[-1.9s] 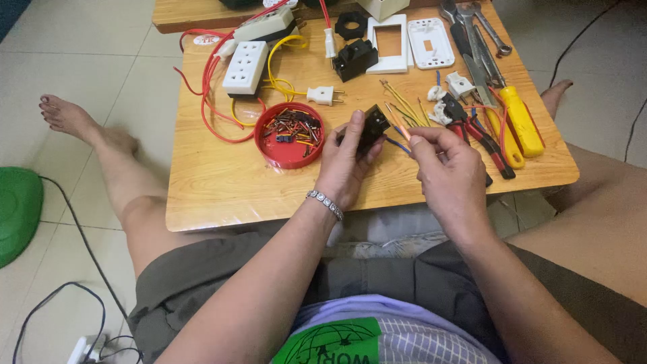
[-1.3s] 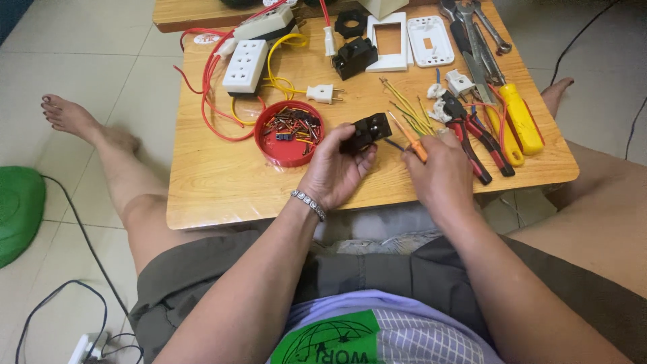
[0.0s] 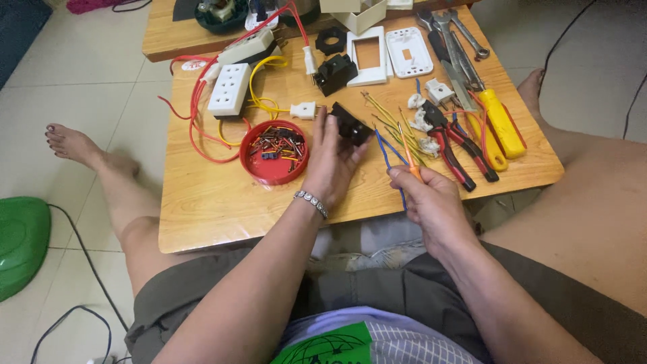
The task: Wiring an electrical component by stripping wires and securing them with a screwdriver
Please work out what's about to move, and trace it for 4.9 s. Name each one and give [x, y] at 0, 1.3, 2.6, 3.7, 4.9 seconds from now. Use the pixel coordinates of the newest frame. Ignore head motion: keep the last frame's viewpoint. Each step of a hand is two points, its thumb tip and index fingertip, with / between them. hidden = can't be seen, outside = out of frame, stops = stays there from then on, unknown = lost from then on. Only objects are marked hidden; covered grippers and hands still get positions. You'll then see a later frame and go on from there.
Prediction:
small orange tester screwdriver: [410, 160] [407, 165] [401, 167] [392, 164] [398, 165]
short blue wire: [390, 168] [387, 178] [384, 180] [378, 181] [343, 202]
left hand: [332, 113]/[324, 104] [340, 122]/[329, 109] [349, 128]/[334, 111] [369, 143]/[328, 105] [359, 168]/[348, 109]
right hand: [391, 172]/[391, 173] [388, 181]/[391, 186] [385, 185]/[388, 191] [378, 179]/[375, 186] [403, 177]/[402, 158]

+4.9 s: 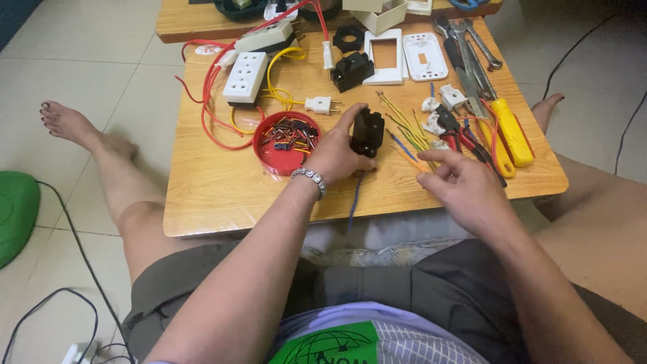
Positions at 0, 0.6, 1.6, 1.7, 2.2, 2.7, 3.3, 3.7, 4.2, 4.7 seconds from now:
small orange tester screwdriver: [416, 165] [402, 167] [399, 146] [405, 160] stops
short blue wire: [356, 198] [336, 201] stops
large yellow and red screwdriver: [504, 113] [504, 113] [504, 113] [504, 113] [503, 113] [531, 107] [495, 201] [492, 202] [488, 198] [487, 195]
left hand: [374, 165]/[368, 106] [362, 173]/[375, 110] [360, 172]/[366, 111] [360, 171]/[366, 112] [358, 172]/[368, 111] [358, 171]/[366, 110] [359, 172]/[367, 112] [360, 172]/[367, 113] [361, 173]/[366, 113] [354, 169]/[371, 114]
right hand: [421, 176]/[420, 158] [412, 170]/[414, 162] [400, 158]/[404, 145] [406, 149]/[414, 140] [500, 118]/[547, 99] [543, 114]/[519, 102] [487, 218]/[467, 184] [487, 218]/[470, 185] [484, 214]/[481, 194] [483, 212]/[481, 189]

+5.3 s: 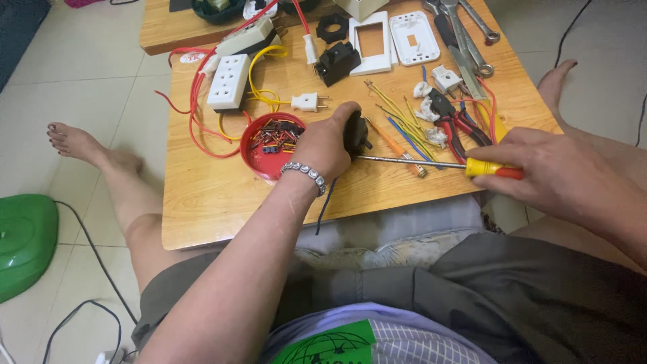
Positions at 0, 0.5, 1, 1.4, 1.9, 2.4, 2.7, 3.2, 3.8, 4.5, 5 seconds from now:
black electrical switch block: [356, 133] [359, 137] [362, 137] [359, 135] [358, 135] [356, 139] [355, 139] [357, 140] [348, 137] [349, 138] [339, 121]
short blue wire: [327, 202] [322, 211] [324, 216] [330, 209] [333, 209] [324, 212] [323, 210] [316, 213] [325, 206] [317, 209] [328, 194]
large yellow and red screwdriver: [481, 169] [478, 172] [483, 167] [483, 169] [481, 173] [477, 171] [475, 175] [473, 183] [471, 182] [468, 180] [472, 171]
left hand: [335, 151]/[356, 109] [338, 153]/[360, 112] [339, 152]/[362, 114] [341, 155]/[360, 112] [339, 157]/[359, 112] [333, 155]/[358, 115] [334, 152]/[355, 116] [333, 152]/[361, 117] [332, 157]/[349, 113] [326, 158]/[351, 116] [340, 152]/[344, 93]
right hand: [479, 184]/[474, 154] [470, 173]/[469, 176] [480, 175]/[480, 164] [497, 185]/[492, 168] [497, 198]/[489, 174] [492, 176]/[475, 161] [490, 200]/[471, 163] [484, 196]/[464, 182] [487, 212]/[466, 172] [475, 177]/[458, 181] [482, 170]/[462, 166]

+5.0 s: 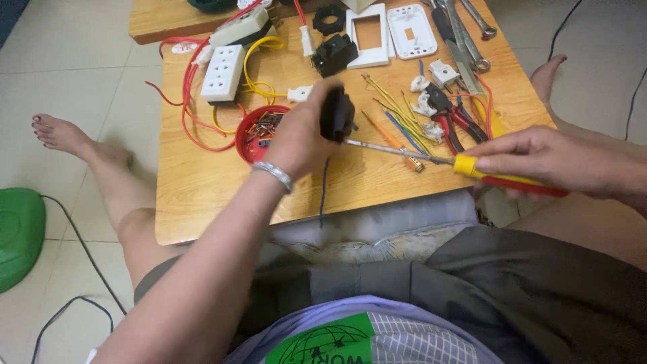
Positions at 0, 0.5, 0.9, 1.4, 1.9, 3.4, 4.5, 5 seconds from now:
black electrical switch block: [337, 114] [338, 125] [336, 125] [344, 107] [343, 115] [346, 132] [338, 132] [339, 131]
short blue wire: [325, 189] [296, 193] [308, 205] [319, 198] [324, 204] [380, 191] [366, 184] [367, 182]
large yellow and red screwdriver: [469, 167] [471, 171] [472, 164] [481, 168] [480, 174] [500, 105] stops
left hand: [337, 147]/[342, 86] [326, 98]/[343, 124] [324, 100]/[341, 123] [331, 85]/[344, 102] [331, 94]/[338, 111] [327, 123]/[364, 123] [317, 124]/[357, 125] [316, 121]/[353, 121]
right hand: [479, 166]/[458, 162] [486, 172]/[460, 164] [480, 175]/[463, 147] [482, 166]/[497, 203] [475, 165]/[485, 199] [431, 102]/[431, 106] [372, 142]/[364, 138] [376, 138]/[371, 135]

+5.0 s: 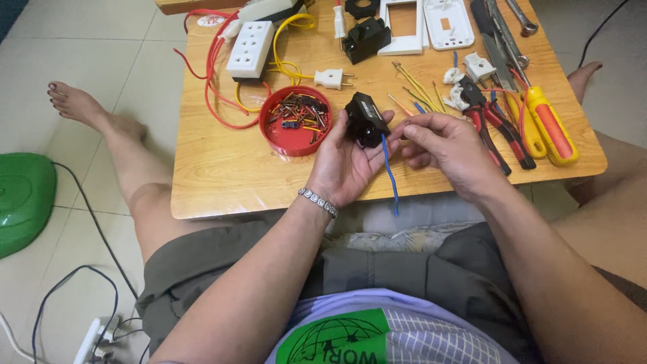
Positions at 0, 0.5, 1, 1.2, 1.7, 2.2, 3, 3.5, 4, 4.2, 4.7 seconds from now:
black electrical switch block: [367, 119] [368, 123] [374, 128] [375, 128] [393, 133] [394, 130] [397, 132] [399, 134] [401, 135] stops
short blue wire: [390, 174] [394, 188] [377, 198] [376, 198] [372, 207] [347, 219] [340, 222] stops
left hand: [344, 108]/[382, 111] [351, 113]/[383, 118] [361, 109]/[393, 119] [363, 109]/[394, 118] [394, 126]/[388, 104] [400, 123]/[395, 101] [403, 128]/[399, 102] [405, 128]/[401, 105] [405, 133]/[401, 109] [406, 134]/[401, 111] [406, 137]/[404, 116]
right hand: [405, 130]/[399, 127] [403, 128]/[400, 134] [394, 145]/[397, 149] [391, 146]/[396, 151] [404, 150]/[399, 156] [396, 161]/[390, 167] [395, 160]/[387, 166] [396, 162]/[386, 166] [392, 163]/[387, 169] [391, 163]/[387, 171] [386, 165]/[383, 174]

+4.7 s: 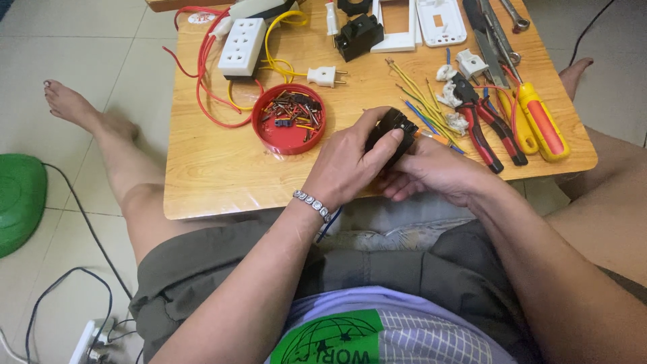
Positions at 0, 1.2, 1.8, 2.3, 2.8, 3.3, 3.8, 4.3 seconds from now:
black electrical switch block: [393, 136] [391, 133] [392, 129] [393, 133] [394, 132] [376, 125] [377, 112] [378, 110]
short blue wire: [329, 223] [326, 223] [326, 221] [328, 222] [330, 221] [332, 213] [341, 204] [346, 199]
left hand: [397, 135]/[395, 113] [394, 129]/[391, 107] [396, 126]/[392, 102] [396, 129]/[393, 106] [400, 128]/[395, 105] [378, 111]/[376, 96] [366, 95]/[371, 82] [364, 93]/[374, 77]
right hand: [378, 163]/[375, 172] [383, 161]/[377, 167] [385, 153]/[378, 159] [381, 157]/[376, 166] [381, 156]/[378, 165] [381, 155]/[378, 160] [386, 145]/[377, 151] [388, 139]/[378, 150]

